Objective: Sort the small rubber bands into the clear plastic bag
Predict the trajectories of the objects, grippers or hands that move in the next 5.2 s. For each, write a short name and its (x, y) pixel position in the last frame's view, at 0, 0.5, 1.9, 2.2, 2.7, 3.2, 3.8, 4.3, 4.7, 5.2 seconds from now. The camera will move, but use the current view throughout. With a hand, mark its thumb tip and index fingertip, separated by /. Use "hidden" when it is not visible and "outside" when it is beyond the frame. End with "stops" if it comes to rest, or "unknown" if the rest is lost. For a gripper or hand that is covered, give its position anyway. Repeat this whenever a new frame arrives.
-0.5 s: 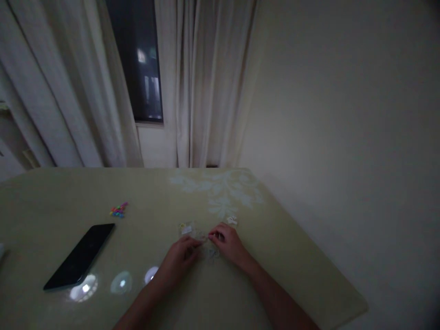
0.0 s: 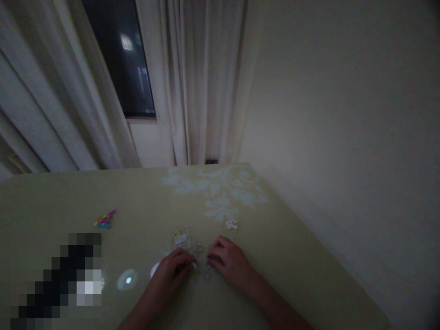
bunch of light blue rubber bands: (195, 265) hidden hidden (198, 271) (191, 259) (191, 259) (195, 266) (197, 264) (185, 250) (187, 250)
left hand: (191, 265)/(198, 265) (193, 262)/(200, 259) (197, 264)/(202, 263) (200, 266)/(202, 268) (193, 259)/(192, 265) (191, 259)/(194, 256) (192, 263)/(195, 264) (196, 264)/(201, 261) (186, 253)/(186, 248) (186, 252)/(187, 248)
right hand: (208, 262)/(206, 260) (204, 261)/(202, 260) (208, 262)/(205, 258) (205, 265)/(203, 262) (210, 253)/(209, 251) (215, 259)/(215, 258) (212, 259)/(210, 256) (202, 269)/(202, 265) (198, 267)/(197, 262) (205, 258)/(205, 256)

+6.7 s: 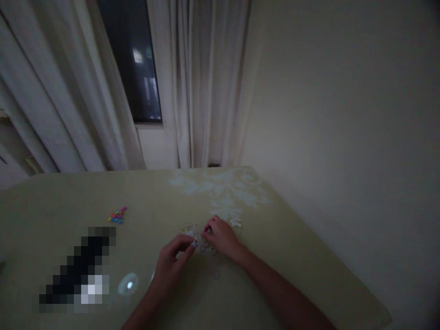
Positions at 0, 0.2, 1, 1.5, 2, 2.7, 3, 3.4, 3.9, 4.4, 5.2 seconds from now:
bunch of light blue rubber bands: (194, 244) (194, 243) (206, 263) (198, 253) (199, 252) (199, 253) (201, 258) (205, 262) (202, 258) (203, 260) (205, 261)
left hand: (194, 245)/(195, 245) (193, 243)/(196, 241) (204, 261)/(212, 256) (198, 254)/(198, 256) (198, 252)/(198, 252) (198, 254)/(202, 248) (199, 258)/(203, 255) (202, 262)/(209, 258) (200, 258)/(205, 256) (202, 258)/(206, 258) (202, 259)/(206, 260)
right hand: (206, 234)/(206, 234) (205, 234)/(207, 237) (208, 259)/(209, 263) (211, 255)/(211, 248) (213, 241)/(216, 244) (216, 264)/(215, 263) (215, 262)/(215, 260) (208, 263)/(208, 261) (227, 235)/(227, 236) (227, 242)/(227, 243) (210, 252)/(212, 256)

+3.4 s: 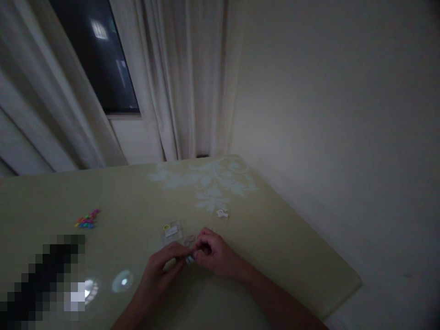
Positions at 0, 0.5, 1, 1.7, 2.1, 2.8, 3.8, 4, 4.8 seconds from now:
bunch of light blue rubber bands: (190, 258) (185, 254) (187, 256) (189, 257) (186, 258) (180, 247) (182, 248) stops
left hand: (187, 258)/(193, 253) (184, 254)/(189, 251) (186, 254)/(190, 253) (186, 255)/(190, 255) (184, 256)/(190, 254) (179, 248)/(180, 247) (180, 249)/(183, 245) (181, 250)/(184, 243) (183, 251)/(187, 244)
right hand: (193, 258)/(194, 256) (215, 226)/(214, 227) (215, 233)/(215, 233) (194, 246)/(197, 250) (188, 255)/(192, 256) (187, 248)/(187, 244) (197, 240)/(197, 241) (199, 240)/(198, 242) (189, 247)/(188, 248)

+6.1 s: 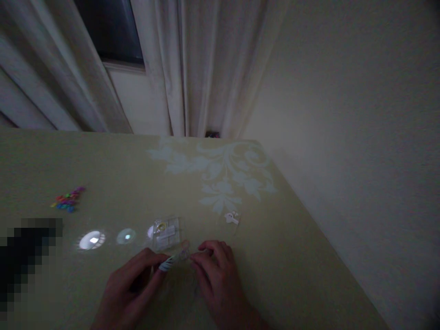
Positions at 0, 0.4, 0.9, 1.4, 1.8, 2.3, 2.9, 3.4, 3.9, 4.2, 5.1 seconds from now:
bunch of light blue rubber bands: (167, 264) (169, 267) (170, 267) (172, 266) (176, 271) (174, 269) (179, 279) (184, 275) (166, 238) (165, 238) (161, 239)
left hand: (165, 270)/(168, 262) (167, 269)/(169, 263) (168, 271)/(172, 265) (169, 272)/(172, 265) (174, 275)/(182, 265) (169, 273)/(176, 264) (178, 277)/(184, 276) (175, 276)/(188, 271) (163, 245)/(158, 222) (163, 242)/(164, 226) (168, 261)/(172, 265)
right hand: (195, 265)/(189, 260) (210, 244)/(208, 246) (209, 249)/(210, 251) (175, 297)/(174, 288) (182, 282)/(183, 268) (200, 259)/(195, 258) (178, 286)/(186, 280) (187, 278)/(187, 278) (167, 244)/(171, 242) (164, 236)/(167, 235) (185, 269)/(187, 263)

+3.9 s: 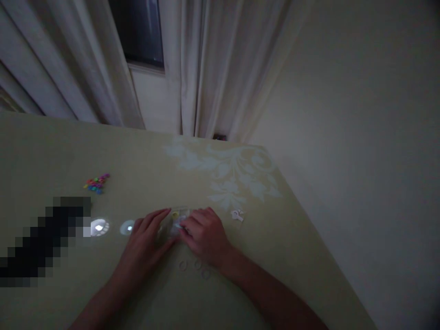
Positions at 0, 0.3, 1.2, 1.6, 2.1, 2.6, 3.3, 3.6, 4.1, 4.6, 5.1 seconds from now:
left hand: (175, 233)/(172, 212) (175, 231)/(176, 217) (178, 248)/(181, 252) (178, 248)/(179, 253) (181, 243)/(179, 248) (175, 244)/(183, 243) (191, 251)/(198, 246) (195, 256)/(197, 253) (189, 245)/(192, 240) (192, 252)/(194, 251) (196, 254)/(198, 253)
right hand: (180, 232)/(183, 231) (175, 225)/(178, 225) (193, 257)/(194, 253) (192, 261)/(196, 255) (195, 254)/(195, 254) (199, 255)/(200, 255) (200, 247)/(199, 245) (197, 254)/(196, 252) (222, 233)/(222, 233) (216, 247)/(215, 246) (200, 252)/(201, 250)

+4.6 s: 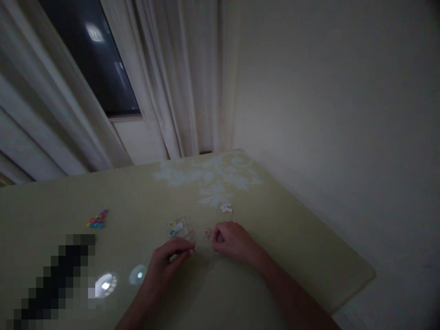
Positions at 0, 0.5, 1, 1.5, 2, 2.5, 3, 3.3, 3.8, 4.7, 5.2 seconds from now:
right hand: (215, 243)/(214, 243) (198, 248)/(199, 247) (213, 238)/(214, 240) (211, 234)/(214, 235) (206, 241)/(205, 239) (197, 251)/(198, 248) (209, 232)/(209, 230) (209, 235)/(209, 233) (206, 237)/(206, 236) (192, 253)/(195, 249) (192, 250)/(193, 244)

